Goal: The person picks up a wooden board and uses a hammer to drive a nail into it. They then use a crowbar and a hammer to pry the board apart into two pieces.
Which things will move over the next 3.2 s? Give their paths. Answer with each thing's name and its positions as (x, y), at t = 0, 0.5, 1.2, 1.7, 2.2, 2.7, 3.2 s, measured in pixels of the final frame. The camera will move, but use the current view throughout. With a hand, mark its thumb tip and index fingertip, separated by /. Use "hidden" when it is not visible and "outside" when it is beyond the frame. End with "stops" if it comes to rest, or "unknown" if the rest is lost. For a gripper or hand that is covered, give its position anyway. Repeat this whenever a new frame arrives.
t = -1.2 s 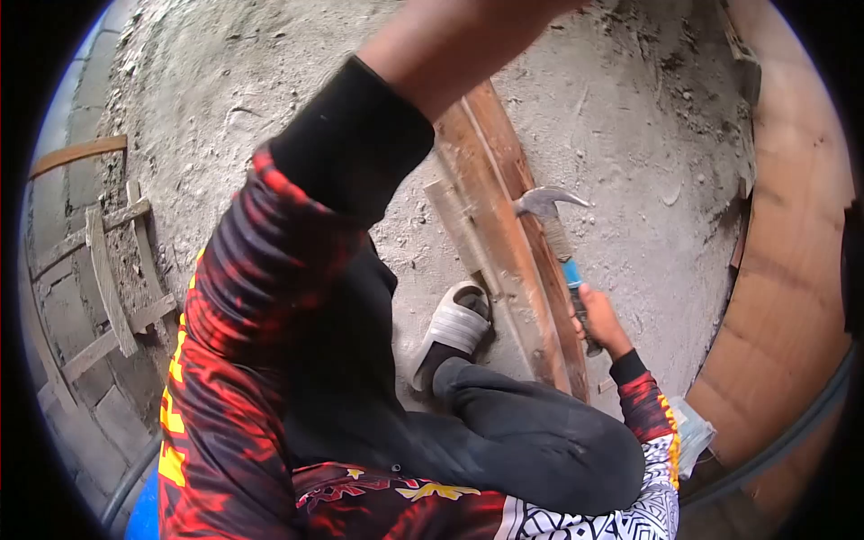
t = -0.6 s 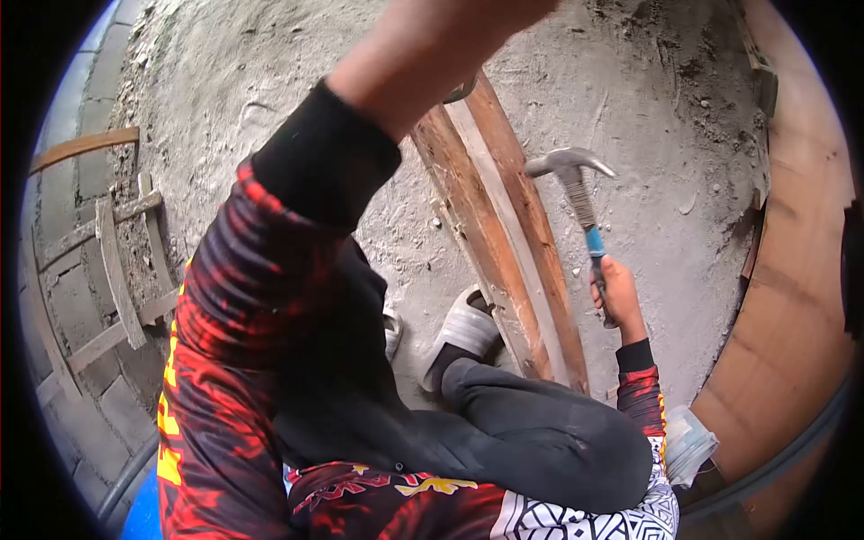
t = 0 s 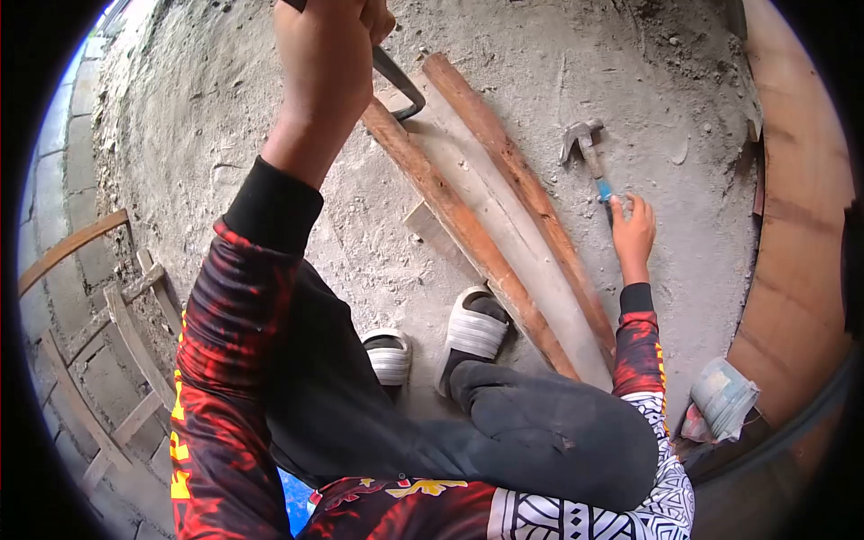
black metal crowbar: (382, 61) (265, 4) (193, 56) (159, 134) (171, 158) (180, 177) (259, 239)
wooden board with two brown rails: (502, 219) (508, 207) (501, 208) (485, 204) (452, 192) stops
left hand: outside/(343, 7) outside/(290, 1) (180, 21)/(198, 48) (165, 95)/(169, 114) (160, 144)/(171, 143) (169, 159)/(196, 140) (243, 240)/(257, 220)
right hand: (615, 196)/(629, 196) (467, 248)/(489, 220) (476, 249)/(494, 226) (467, 254)/(486, 228) (458, 258)/(476, 234) stops

